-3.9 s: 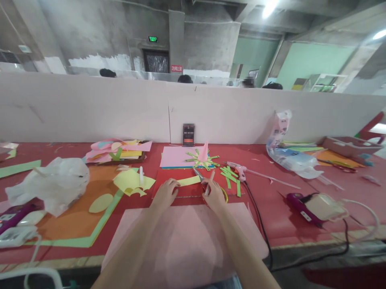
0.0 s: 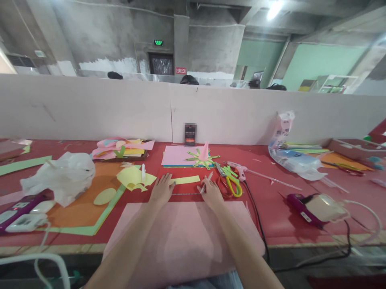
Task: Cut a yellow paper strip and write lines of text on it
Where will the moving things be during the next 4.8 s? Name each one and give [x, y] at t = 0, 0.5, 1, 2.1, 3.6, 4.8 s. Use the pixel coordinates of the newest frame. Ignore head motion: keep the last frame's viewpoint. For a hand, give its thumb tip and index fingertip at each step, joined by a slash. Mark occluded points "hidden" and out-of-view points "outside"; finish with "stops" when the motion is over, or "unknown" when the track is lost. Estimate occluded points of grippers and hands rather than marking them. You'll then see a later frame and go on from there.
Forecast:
white pen: [206, 182] [207, 184] [209, 184] [205, 169] [207, 169] [203, 177]
left hand: [173, 183]/[172, 175] [170, 182]/[169, 182] [169, 181]/[171, 177] [168, 182]/[170, 176] [167, 183]/[170, 177] [176, 184]/[174, 183]
right hand: [200, 187]/[201, 184] [202, 188]/[202, 188] [200, 188]/[202, 187] [201, 166]/[203, 167] [206, 168]/[205, 165] [197, 175]/[199, 173]

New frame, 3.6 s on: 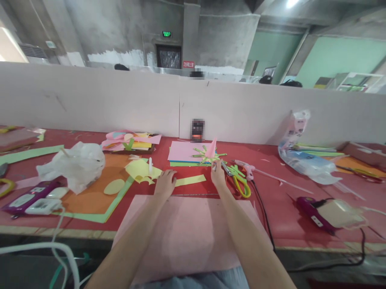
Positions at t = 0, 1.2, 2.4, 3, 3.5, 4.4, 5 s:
yellow paper strip: [190, 180] [190, 173] [185, 172] [193, 180] [190, 178] [188, 173] [184, 166]
white pen: [214, 165] [211, 174] [216, 172] [216, 172] [217, 173] [214, 174] [214, 174]
left hand: [174, 177]/[177, 172] [183, 179]/[181, 178] [177, 175]/[179, 169] [179, 182]/[186, 178] [179, 177]/[180, 173] [177, 177]/[175, 176] [180, 172]/[178, 175]
right hand: [214, 165]/[212, 161] [204, 171]/[206, 170] [213, 169]/[212, 169] [214, 169]/[212, 169] [216, 170]/[214, 170] [215, 176]/[212, 171] [214, 175]/[212, 171]

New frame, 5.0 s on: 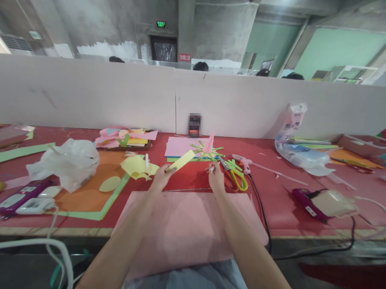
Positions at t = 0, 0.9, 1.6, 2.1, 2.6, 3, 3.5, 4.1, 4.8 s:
yellow paper strip: [181, 161] [192, 169] [190, 171] [188, 178] [188, 178] [189, 176] [190, 176] [184, 171] [184, 170]
white pen: [212, 169] [211, 171] [208, 171] [202, 175] [203, 174] stops
left hand: [176, 168]/[175, 171] [184, 173]/[181, 179] [187, 179]/[184, 182] [187, 176]/[184, 180] [186, 174]/[184, 177] [180, 169]/[178, 173] stops
right hand: [211, 170]/[209, 166] [201, 168]/[205, 167] [198, 170]/[203, 169] [191, 180]/[197, 175] [193, 177]/[197, 173] [194, 176]/[198, 172] [193, 177]/[198, 173] [197, 170]/[199, 172] [193, 175]/[198, 173]

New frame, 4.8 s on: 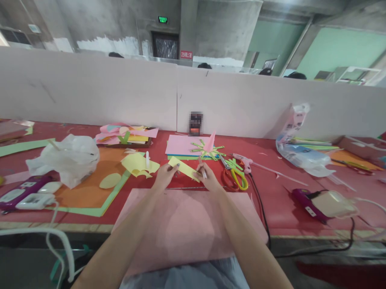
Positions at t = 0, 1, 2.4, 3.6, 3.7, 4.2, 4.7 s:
white pen: [204, 171] [215, 166] [209, 169] stops
left hand: [180, 164]/[178, 173] [174, 161]/[174, 171] [179, 164]/[179, 169] [182, 174]/[183, 169] [182, 174]/[183, 169] [185, 174]/[182, 170] [182, 172]/[181, 168]
right hand: [194, 174]/[199, 171] [208, 163]/[211, 164] [198, 168]/[201, 166] [198, 171]/[200, 169] [198, 171]/[201, 169] stops

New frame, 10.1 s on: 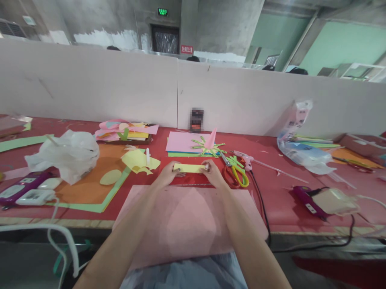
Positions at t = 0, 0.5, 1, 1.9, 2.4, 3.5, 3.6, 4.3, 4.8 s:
white pen: [206, 167] [206, 167] [211, 164] stops
right hand: [200, 169]/[203, 164] [201, 168]/[203, 165] [204, 163]/[208, 162] [210, 163]/[212, 161] [207, 161]/[211, 159] [203, 164]/[207, 161] stops

